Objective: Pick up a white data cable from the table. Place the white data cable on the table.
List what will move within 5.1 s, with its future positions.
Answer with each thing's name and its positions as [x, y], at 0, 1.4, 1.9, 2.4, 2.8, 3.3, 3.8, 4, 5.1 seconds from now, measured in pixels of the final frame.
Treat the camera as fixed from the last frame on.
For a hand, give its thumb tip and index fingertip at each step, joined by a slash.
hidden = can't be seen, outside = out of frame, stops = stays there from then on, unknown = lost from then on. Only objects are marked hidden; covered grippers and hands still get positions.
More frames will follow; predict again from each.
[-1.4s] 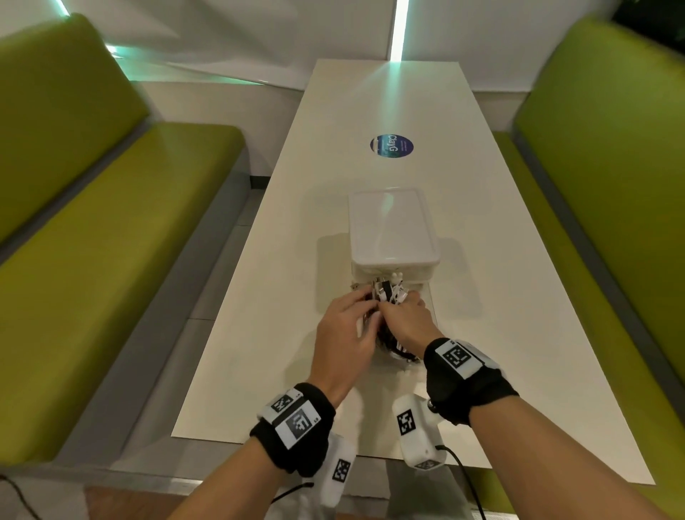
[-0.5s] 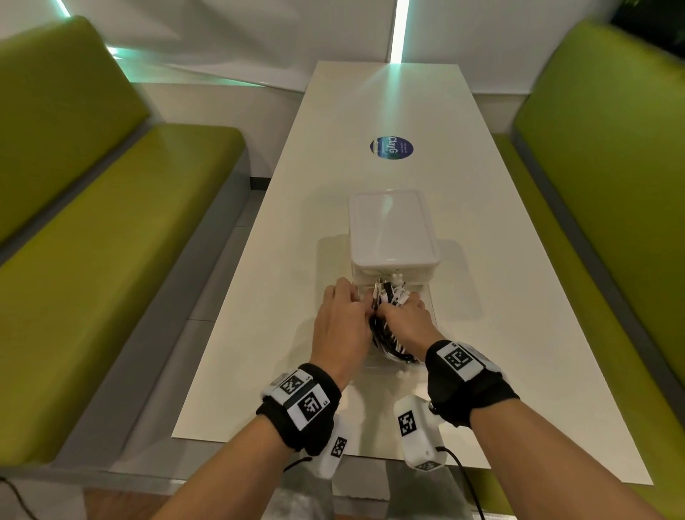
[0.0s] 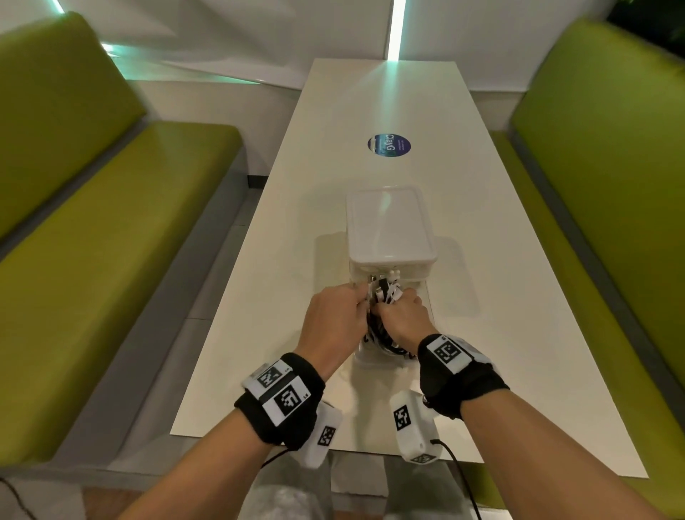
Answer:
bundle of black and white cables: [383, 313] [386, 310] [389, 326] [385, 322] [381, 319] [388, 317] [402, 321] [401, 320] [396, 309]
left hand: [365, 295]/[366, 300] [387, 280]/[374, 284] [386, 283]/[381, 291] [374, 281]/[368, 283] [372, 294]/[363, 292] [386, 328]/[388, 281] [384, 332]/[391, 292] [383, 329]/[392, 287] [383, 322]/[385, 279]
right hand: [378, 305]/[397, 297] [367, 327]/[395, 289] [367, 346]/[389, 289] [371, 349]/[379, 283] [371, 348]/[371, 284] [379, 342]/[375, 290] [385, 346]/[388, 286] [383, 348]/[391, 284] [395, 333]/[388, 289]

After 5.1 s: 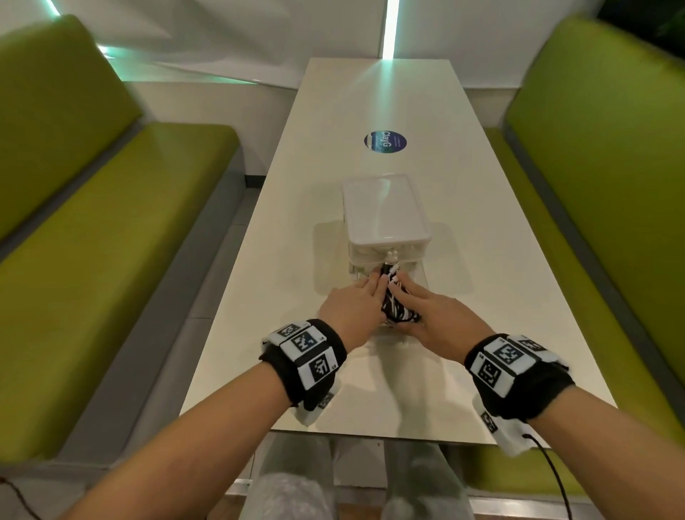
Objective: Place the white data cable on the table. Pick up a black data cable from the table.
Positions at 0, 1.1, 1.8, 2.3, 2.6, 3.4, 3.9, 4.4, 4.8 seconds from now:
bundle of black and white cables: [395, 298] [375, 277] [373, 283] [368, 287] [366, 287] [375, 288] [370, 287] stops
clear plastic drawer: [392, 308] [380, 291] [375, 297] [371, 303] [369, 303] [373, 304] [367, 305] [366, 298] [369, 299]
left hand: [382, 311]/[384, 270] [366, 236]/[376, 205] [368, 266]/[369, 214] [366, 274]/[370, 217] [348, 252]/[369, 220] [351, 253]/[363, 225] [376, 293]/[363, 225] [352, 259]/[363, 224] [350, 261]/[363, 227]
right hand: [395, 321]/[387, 279] [384, 312]/[381, 261] [380, 333]/[378, 282] [374, 327]/[373, 277] [370, 326]/[373, 278] [381, 333]/[390, 279] [376, 327]/[386, 278] [376, 319]/[383, 275] [377, 325]/[391, 273]

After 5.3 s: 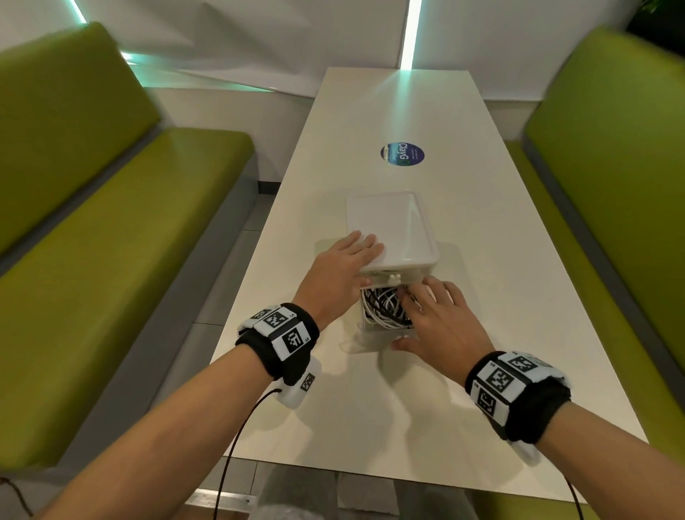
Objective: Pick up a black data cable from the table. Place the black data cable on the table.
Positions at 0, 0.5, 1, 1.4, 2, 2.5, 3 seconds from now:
clear plastic drawer: [383, 322] [391, 317] [393, 313] [393, 309] [390, 309] [390, 301] [389, 303]
left hand: [365, 277]/[378, 243] [400, 323]/[379, 247] [390, 313]/[381, 248] [387, 319]/[381, 245] [379, 318]/[381, 249] [365, 314]/[342, 229] [371, 300]/[351, 272]
right hand: [394, 351]/[408, 297] [403, 344]/[407, 301] [406, 327]/[398, 302] [405, 318]/[404, 285] [399, 324]/[408, 258] [403, 312]/[442, 237] [409, 301]/[430, 278]

